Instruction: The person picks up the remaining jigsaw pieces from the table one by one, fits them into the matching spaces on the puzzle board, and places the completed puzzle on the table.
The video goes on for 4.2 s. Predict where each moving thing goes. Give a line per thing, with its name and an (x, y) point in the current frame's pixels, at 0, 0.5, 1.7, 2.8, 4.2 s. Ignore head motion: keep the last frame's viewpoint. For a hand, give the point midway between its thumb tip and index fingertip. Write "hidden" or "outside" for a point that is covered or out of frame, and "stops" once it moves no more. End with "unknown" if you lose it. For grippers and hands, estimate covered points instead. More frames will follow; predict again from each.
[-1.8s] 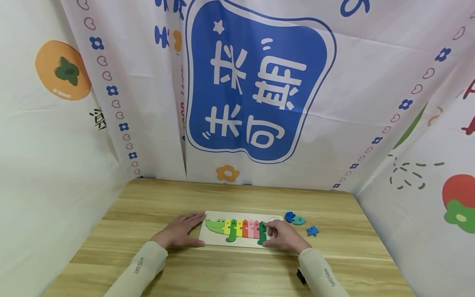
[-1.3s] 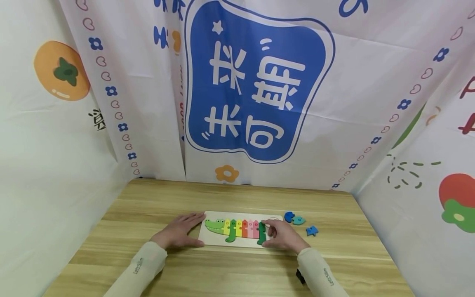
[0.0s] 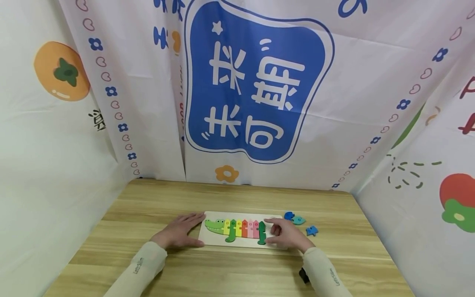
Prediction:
blue crocodile body puzzle piece: (312, 231) (312, 231) (310, 228) (294, 216) (280, 212)
right hand: (258, 230) (293, 224) (300, 228) (281, 214) (274, 214)

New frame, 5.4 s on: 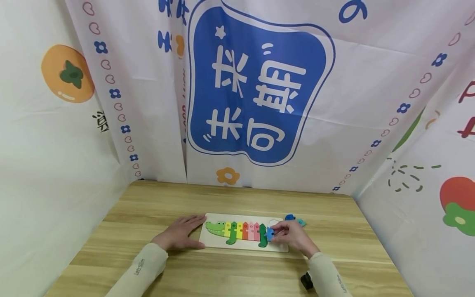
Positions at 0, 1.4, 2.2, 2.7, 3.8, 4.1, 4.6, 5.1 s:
teal crocodile tail puzzle piece: (301, 222) (301, 222) (301, 222) (299, 223) (294, 215) (291, 214) (289, 213) (287, 215)
right hand: (264, 234) (262, 235) (287, 218) (290, 223) (287, 211) (284, 210) (282, 210) (280, 212)

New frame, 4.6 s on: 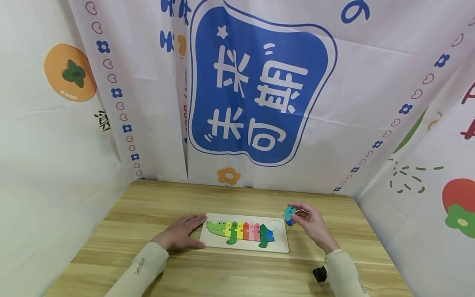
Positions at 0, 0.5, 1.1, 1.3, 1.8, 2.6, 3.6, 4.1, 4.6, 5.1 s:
teal crocodile tail puzzle piece: (289, 213) (288, 215) (279, 229) (278, 231) stops
right hand: (283, 210) (281, 212) (272, 226) (271, 229) (271, 230) (270, 232) (272, 227) (282, 218) (283, 224) (285, 221)

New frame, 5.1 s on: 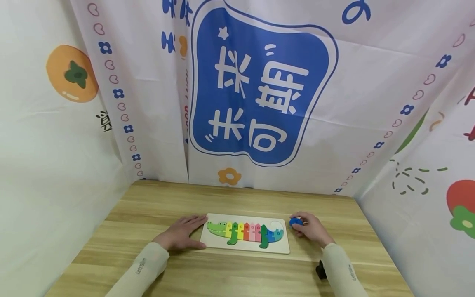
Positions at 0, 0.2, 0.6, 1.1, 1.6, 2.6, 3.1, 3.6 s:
dark blue tail tip puzzle piece: (296, 221) (295, 219) (287, 218) (283, 211) (282, 211) (278, 219) (277, 222) (277, 223)
right hand: (286, 222) (283, 219) (278, 217) (277, 212) (276, 210) (273, 218) (272, 221) (272, 222)

